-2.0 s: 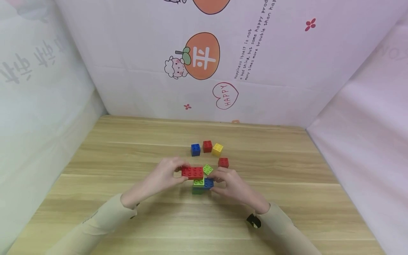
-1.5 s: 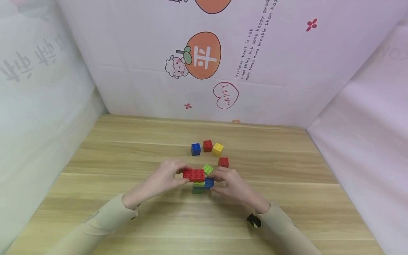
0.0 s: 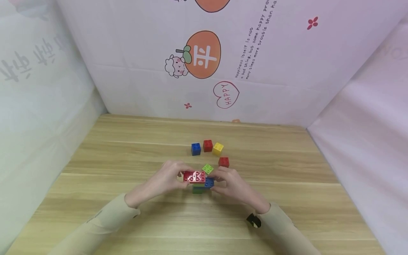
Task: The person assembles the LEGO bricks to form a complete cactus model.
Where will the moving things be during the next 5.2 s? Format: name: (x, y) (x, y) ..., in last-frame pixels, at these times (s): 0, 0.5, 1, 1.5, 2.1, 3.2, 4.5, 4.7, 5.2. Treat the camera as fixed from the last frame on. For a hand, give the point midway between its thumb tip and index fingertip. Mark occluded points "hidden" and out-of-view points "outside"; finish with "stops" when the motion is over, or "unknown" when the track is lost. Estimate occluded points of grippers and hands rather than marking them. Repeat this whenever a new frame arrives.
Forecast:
left hand: (197, 179) (196, 178) (200, 178) (200, 178) (201, 179) (200, 178) (194, 160) (193, 153) (191, 148)

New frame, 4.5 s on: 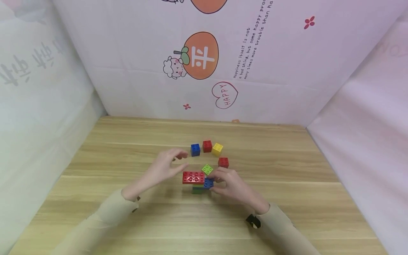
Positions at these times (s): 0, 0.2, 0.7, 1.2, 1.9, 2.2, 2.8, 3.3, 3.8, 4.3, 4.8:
blue square LEGO brick: (195, 149) (195, 149) (195, 149) (195, 149) (196, 150) (193, 150) (186, 153) (182, 157) (179, 159) (176, 161) (180, 166)
left hand: (193, 160) (192, 153) (190, 149) (197, 149) (199, 149) (197, 148) (189, 153) (184, 156) (181, 158) (179, 160) (182, 166)

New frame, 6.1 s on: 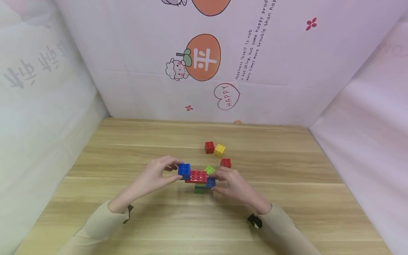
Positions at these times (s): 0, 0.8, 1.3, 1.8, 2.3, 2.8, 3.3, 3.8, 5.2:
left hand: (187, 171) (188, 171) (187, 172) (187, 172) (189, 170) (192, 170) (192, 171) (190, 172) (198, 180)
right hand: (214, 184) (206, 177) (206, 177) (206, 177) (207, 177) (208, 178) (208, 178) (207, 179) (210, 173)

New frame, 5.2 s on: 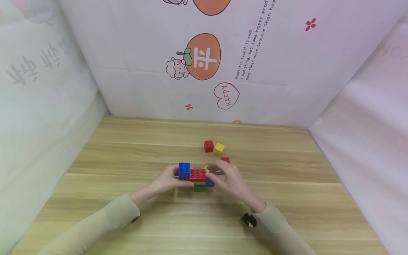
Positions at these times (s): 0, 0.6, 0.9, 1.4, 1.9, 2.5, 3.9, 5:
lime green square LEGO plate: (207, 169) (207, 169) (207, 169) (207, 169) (207, 169) (207, 169) (212, 169) (211, 176)
right hand: (210, 172) (217, 168) (216, 170) (216, 171) (215, 171) (212, 172) (218, 171) (216, 179)

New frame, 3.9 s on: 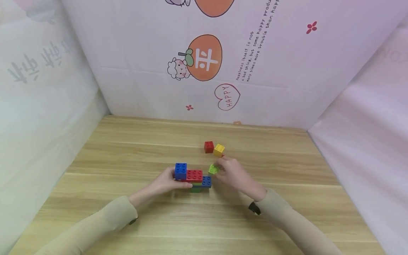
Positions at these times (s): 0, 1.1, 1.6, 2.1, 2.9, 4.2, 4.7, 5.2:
lime green square LEGO plate: (213, 169) (212, 176) (212, 179) stops
right hand: (219, 172) (216, 179) (215, 181) (216, 181) (215, 182) (215, 181) (223, 170) (230, 162)

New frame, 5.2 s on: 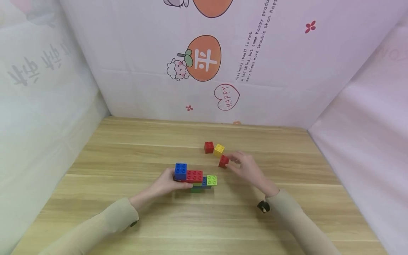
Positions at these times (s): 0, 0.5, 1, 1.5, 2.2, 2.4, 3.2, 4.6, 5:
red square LEGO brick: (224, 161) (224, 162) (224, 162) (224, 162) (222, 163) (221, 164) (220, 168) (219, 176) (219, 177)
right hand: (230, 162) (230, 160) (230, 161) (229, 161) (227, 162) (226, 163) (225, 168) (224, 175) (223, 176)

